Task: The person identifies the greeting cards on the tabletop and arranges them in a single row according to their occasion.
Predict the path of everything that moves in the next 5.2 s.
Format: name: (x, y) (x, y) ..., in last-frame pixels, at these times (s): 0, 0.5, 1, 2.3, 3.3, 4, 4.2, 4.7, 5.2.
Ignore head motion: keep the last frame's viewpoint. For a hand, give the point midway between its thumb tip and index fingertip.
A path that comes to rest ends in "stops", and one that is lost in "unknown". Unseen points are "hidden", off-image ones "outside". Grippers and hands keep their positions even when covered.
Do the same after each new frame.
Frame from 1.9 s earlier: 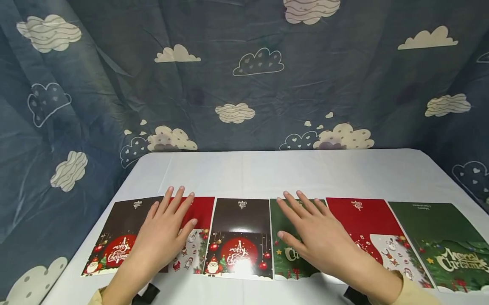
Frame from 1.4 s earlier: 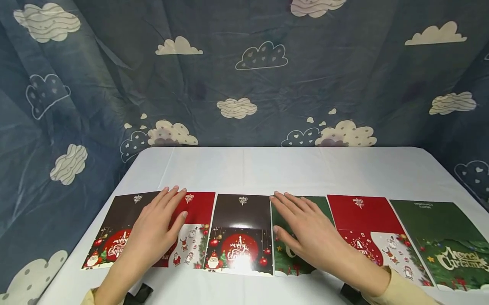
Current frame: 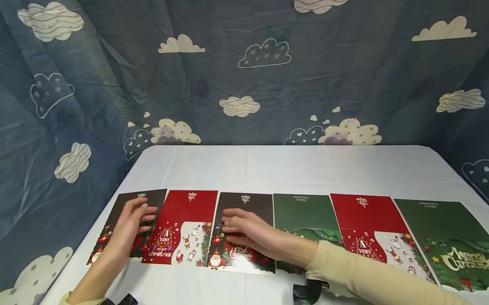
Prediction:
red Christmas card: (183, 225) (183, 225) (181, 225) (181, 225) (173, 202) (167, 189) (164, 186) (161, 176) (165, 170)
left hand: (154, 200) (158, 201) (160, 204) (152, 206) (144, 187) (140, 176) (138, 172) (136, 162) (139, 154)
right hand: (231, 215) (222, 219) (219, 227) (217, 224) (208, 199) (203, 180) (200, 176) (196, 169) (196, 163)

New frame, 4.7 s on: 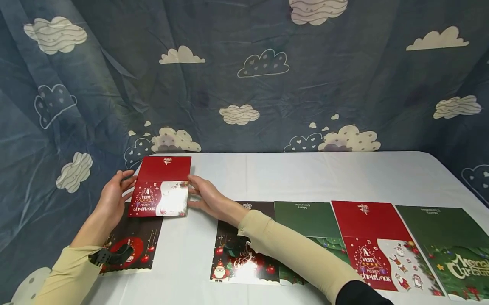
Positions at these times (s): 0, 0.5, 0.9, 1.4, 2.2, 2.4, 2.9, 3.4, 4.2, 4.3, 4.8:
left hand: (137, 170) (140, 162) (137, 159) (144, 162) (142, 165) (142, 165) (144, 164) (151, 170) (193, 180) (199, 182) (225, 188)
right hand: (196, 176) (197, 170) (193, 168) (193, 170) (187, 171) (187, 172) (190, 168) (198, 169) (238, 177) (245, 175) (279, 171)

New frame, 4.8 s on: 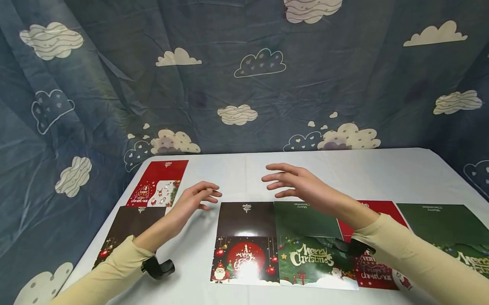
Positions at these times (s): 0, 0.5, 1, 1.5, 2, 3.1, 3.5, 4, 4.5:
left hand: (224, 189) (250, 201) (275, 207) (309, 215) (335, 211) (343, 210) (341, 209) (336, 208) (336, 208)
right hand: (277, 171) (310, 180) (350, 186) (379, 195) (406, 207) (411, 217) (419, 214) (419, 215) (414, 219)

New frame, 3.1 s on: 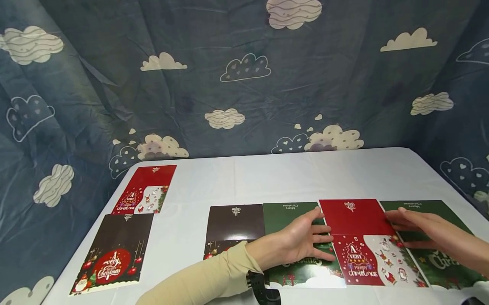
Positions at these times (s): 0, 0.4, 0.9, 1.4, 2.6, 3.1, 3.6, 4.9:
red Christmas card: (368, 237) (368, 237) (366, 236) (365, 235) (345, 232) (322, 220) (296, 213) (243, 201)
left hand: (329, 209) (327, 208) (323, 208) (322, 207) (313, 207) (291, 197) (267, 192) (217, 184)
right hand: (393, 213) (400, 210) (401, 212) (396, 215) (381, 216) (360, 208) (335, 196) (277, 184)

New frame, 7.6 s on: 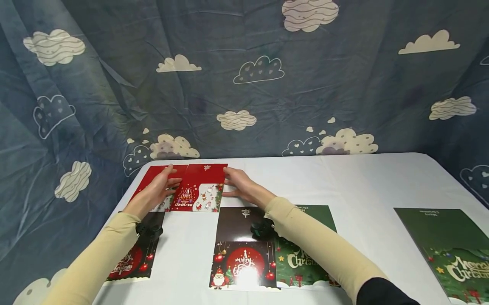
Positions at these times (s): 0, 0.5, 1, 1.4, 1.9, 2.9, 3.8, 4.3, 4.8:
left hand: (183, 168) (183, 169) (183, 167) (191, 169) (217, 178) (263, 205) (276, 219) (279, 222) (274, 213)
right hand: (230, 170) (229, 172) (239, 175) (248, 177) (272, 176) (329, 192) (353, 225) (352, 223) (349, 216)

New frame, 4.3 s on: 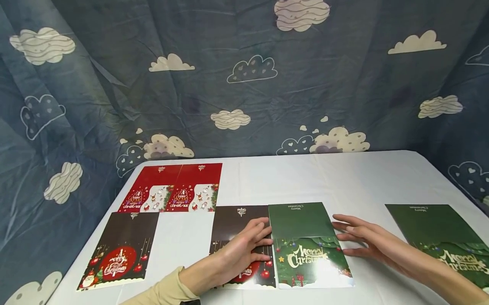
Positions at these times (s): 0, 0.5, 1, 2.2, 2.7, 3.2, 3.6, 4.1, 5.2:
green Merry Christmas card: (305, 240) (300, 234) (284, 222) (250, 192) (247, 187) (243, 184) stops
left hand: (273, 220) (268, 212) (260, 206) (227, 178) (226, 174) (223, 169) (225, 167) (228, 169) (229, 171)
right hand: (344, 220) (341, 213) (322, 206) (285, 178) (279, 173) (274, 168) (273, 167) (273, 168) (280, 171)

